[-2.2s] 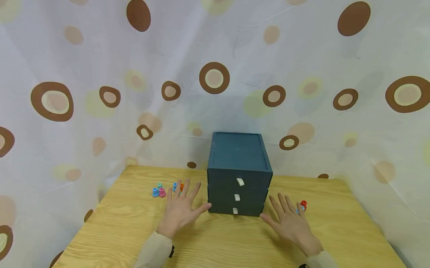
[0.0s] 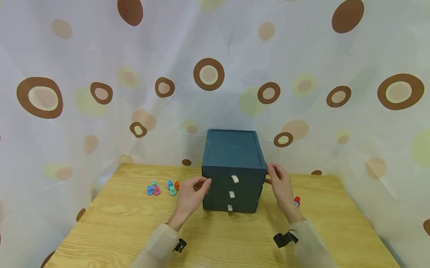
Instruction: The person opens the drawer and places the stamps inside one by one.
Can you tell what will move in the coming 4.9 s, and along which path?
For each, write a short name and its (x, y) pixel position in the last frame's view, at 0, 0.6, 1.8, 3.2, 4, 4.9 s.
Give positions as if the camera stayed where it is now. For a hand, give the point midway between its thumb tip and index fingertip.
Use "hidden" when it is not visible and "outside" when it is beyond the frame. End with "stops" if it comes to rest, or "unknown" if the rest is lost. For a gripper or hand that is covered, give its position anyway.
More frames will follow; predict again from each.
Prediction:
dark blue drawer with white pull tab: (234, 176) (234, 176) (234, 181) (236, 192) stops
left hand: (216, 180) (236, 177) (243, 184) (246, 206) (246, 211) (198, 202)

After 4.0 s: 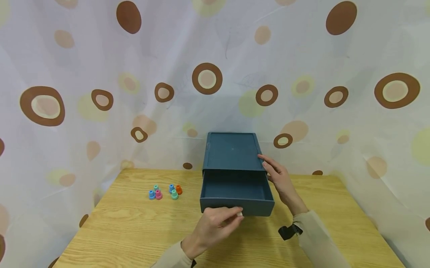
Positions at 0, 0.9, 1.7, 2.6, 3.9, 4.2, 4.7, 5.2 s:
left hand: (247, 212) (200, 204) (185, 189) (173, 183) (157, 186) (160, 189) (161, 192) (159, 188)

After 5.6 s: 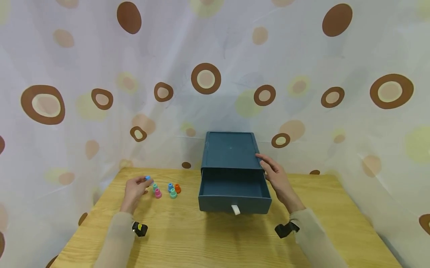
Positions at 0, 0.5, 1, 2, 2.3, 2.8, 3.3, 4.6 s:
small blue stamp: (148, 180) (161, 171) (171, 167) (196, 164) (204, 167) (216, 174) (222, 180) (222, 184)
left hand: (158, 176) (171, 166) (181, 164) (203, 161) (211, 164) (223, 171) (229, 177) (228, 175)

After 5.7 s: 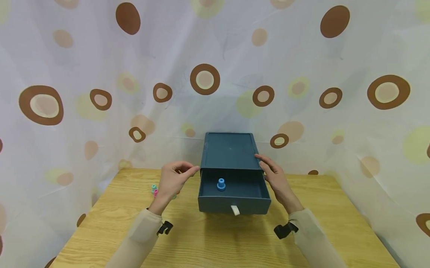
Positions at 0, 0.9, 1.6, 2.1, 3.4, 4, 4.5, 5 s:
small pink stamp: (156, 194) (156, 194) (156, 194) (156, 194) (157, 196) (159, 194) (160, 184) (162, 180)
left hand: (204, 168) (187, 177) (176, 177) (165, 182) (165, 194) (169, 192) (170, 182) (171, 178)

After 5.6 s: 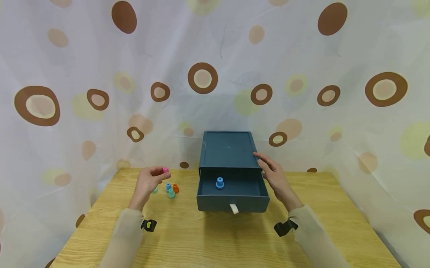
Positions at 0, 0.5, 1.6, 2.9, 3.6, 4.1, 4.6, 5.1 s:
small pink stamp: (166, 171) (172, 168) (191, 160) (225, 173) (230, 177) (232, 179) (230, 185) (230, 185)
left hand: (176, 170) (181, 166) (200, 158) (231, 169) (238, 175) (238, 177) (237, 174) (233, 168)

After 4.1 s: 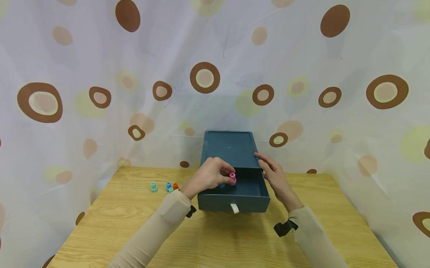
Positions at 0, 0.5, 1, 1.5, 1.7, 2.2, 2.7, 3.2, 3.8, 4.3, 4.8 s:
left hand: (239, 176) (238, 174) (234, 167) (214, 164) (206, 165) (193, 170) (183, 172) (175, 176) (166, 181) (159, 182) (160, 182)

